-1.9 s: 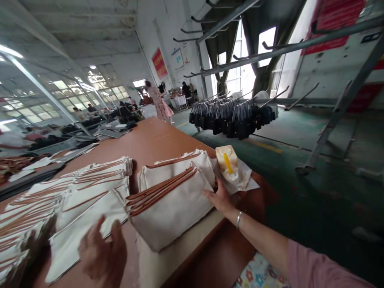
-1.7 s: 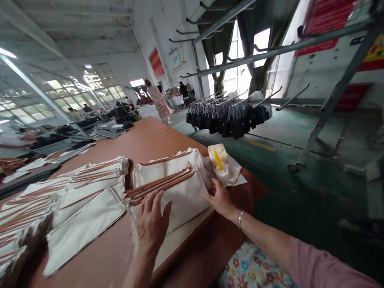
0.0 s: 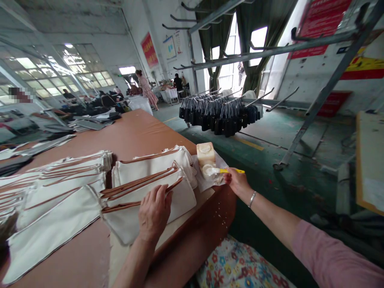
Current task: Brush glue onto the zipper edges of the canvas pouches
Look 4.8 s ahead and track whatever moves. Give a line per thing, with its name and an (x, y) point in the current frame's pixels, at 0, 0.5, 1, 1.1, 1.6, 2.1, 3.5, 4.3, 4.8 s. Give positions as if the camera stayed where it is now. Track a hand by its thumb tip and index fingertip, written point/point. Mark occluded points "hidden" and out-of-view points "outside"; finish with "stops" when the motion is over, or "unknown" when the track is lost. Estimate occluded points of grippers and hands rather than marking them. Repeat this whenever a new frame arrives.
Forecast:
yellow-handled glue brush: (227, 170) (228, 183) (232, 182) (229, 174) (213, 172) (219, 173) (218, 197) (240, 171) (236, 178)
white canvas pouch with brown zipper: (149, 210) (148, 212) (150, 212) (151, 212) (162, 221) (164, 229) (163, 230) hidden hidden
left hand: (171, 193)/(167, 186) (172, 193)/(169, 188) (176, 193)/(172, 186) (177, 191)/(175, 186) (178, 195)/(182, 194) (187, 216)/(188, 213) (187, 230)/(189, 224) unknown
right hand: (228, 164)/(224, 170) (226, 185)/(221, 182) (226, 186)/(223, 184) (225, 176)/(226, 176) (206, 172)/(207, 175) (213, 170)/(216, 174) (211, 197)/(216, 201) (254, 159)/(251, 169) (248, 166)/(245, 180)

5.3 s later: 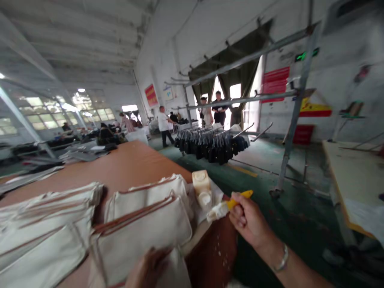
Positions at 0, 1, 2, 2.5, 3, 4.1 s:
yellow-handled glue brush: (230, 205) (196, 225) (203, 250) (206, 231) (208, 220) (214, 196)
white canvas pouch with brown zipper: (153, 274) outside outside outside outside outside
white canvas pouch with brown zipper: (143, 238) (143, 238) (143, 238) (143, 238) (145, 232) (173, 264)
left hand: (173, 254)/(174, 250) (170, 277)/(173, 272) outside (40, 259)/(17, 278) (123, 208)/(124, 208) (185, 232)/(184, 235)
right hand: (234, 196)/(241, 207) (190, 218)/(194, 224) (191, 245)/(198, 255) unknown

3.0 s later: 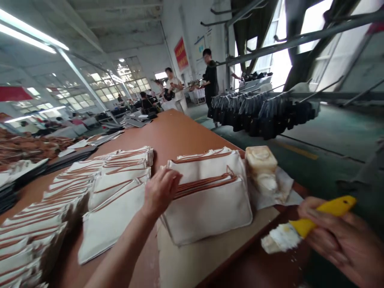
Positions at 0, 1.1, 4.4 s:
yellow-handled glue brush: (309, 224) outside outside
white canvas pouch with brown zipper: (207, 210) (262, 273) outside
left hand: (177, 177)/(177, 176) (279, 237)/(272, 237) outside
right hand: (306, 209)/(305, 216) outside/(369, 211) outside

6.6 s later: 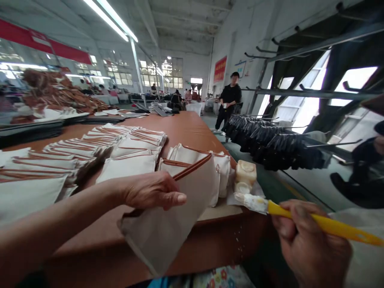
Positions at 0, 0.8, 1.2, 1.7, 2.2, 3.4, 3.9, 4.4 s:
yellow-handled glue brush: (303, 218) (274, 228) (260, 223) (250, 216) (245, 210) (240, 229) (245, 215) (248, 207)
white canvas pouch with brown zipper: (171, 212) (168, 227) (164, 224) (171, 237) (179, 240) (148, 227) (86, 195) (125, 174)
white canvas pouch with brown zipper: (192, 180) (192, 180) (192, 180) (192, 180) (192, 180) (192, 180) (192, 180) (193, 168)
left hand: (187, 202)/(168, 217) (199, 214)/(195, 203) (196, 215)/(196, 206) (200, 220)/(202, 220) (204, 224)/(206, 225) (193, 237)/(196, 234) (138, 164)/(130, 169) (202, 166)/(201, 164)
right hand: (298, 210)/(287, 212) (267, 218)/(262, 222) (258, 217)/(255, 219) (250, 209)/(249, 213) (242, 201)/(238, 208) (236, 220)/(236, 231) unknown

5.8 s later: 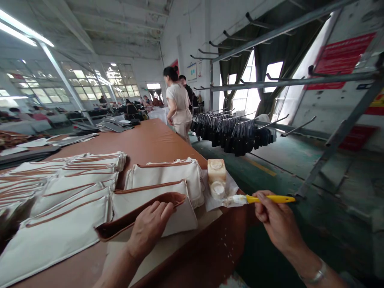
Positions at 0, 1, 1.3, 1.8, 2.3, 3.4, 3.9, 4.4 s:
yellow-handled glue brush: (258, 200) (236, 195) (239, 191) (225, 196) (238, 197) hidden hidden (242, 220)
white canvas pouch with brown zipper: (147, 220) (155, 219) (157, 225) (161, 236) (159, 247) (134, 248) (147, 255) (146, 281)
left hand: (172, 210)/(173, 209) (174, 201)/(178, 199) (175, 205)/(181, 203) (180, 213)/(187, 210) (178, 236)/(184, 230) outside (131, 254)/(131, 255) (156, 247)/(159, 251)
right hand: (260, 193)/(256, 196) (230, 197)/(227, 195) (235, 190)/(234, 190) (220, 192)/(219, 196) (233, 192)/(231, 198) unknown

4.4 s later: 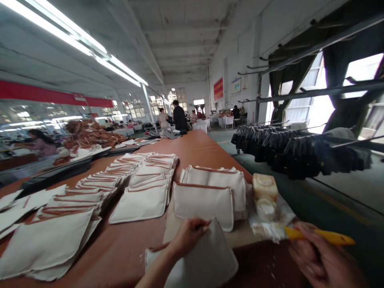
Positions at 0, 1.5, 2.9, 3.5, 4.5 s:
yellow-handled glue brush: (303, 234) (274, 249) hidden (317, 226) (293, 222)
white canvas pouch with brown zipper: (195, 258) (176, 256) (140, 209) stops
white canvas pouch with brown zipper: (203, 204) (203, 204) (202, 198) (221, 222) (238, 266)
left hand: (208, 230)/(209, 236) (222, 282)/(227, 265) (212, 188)/(211, 185) (225, 198)/(225, 203) (240, 234)/(245, 238)
right hand: (300, 228)/(310, 246) (266, 235)/(271, 248) unknown

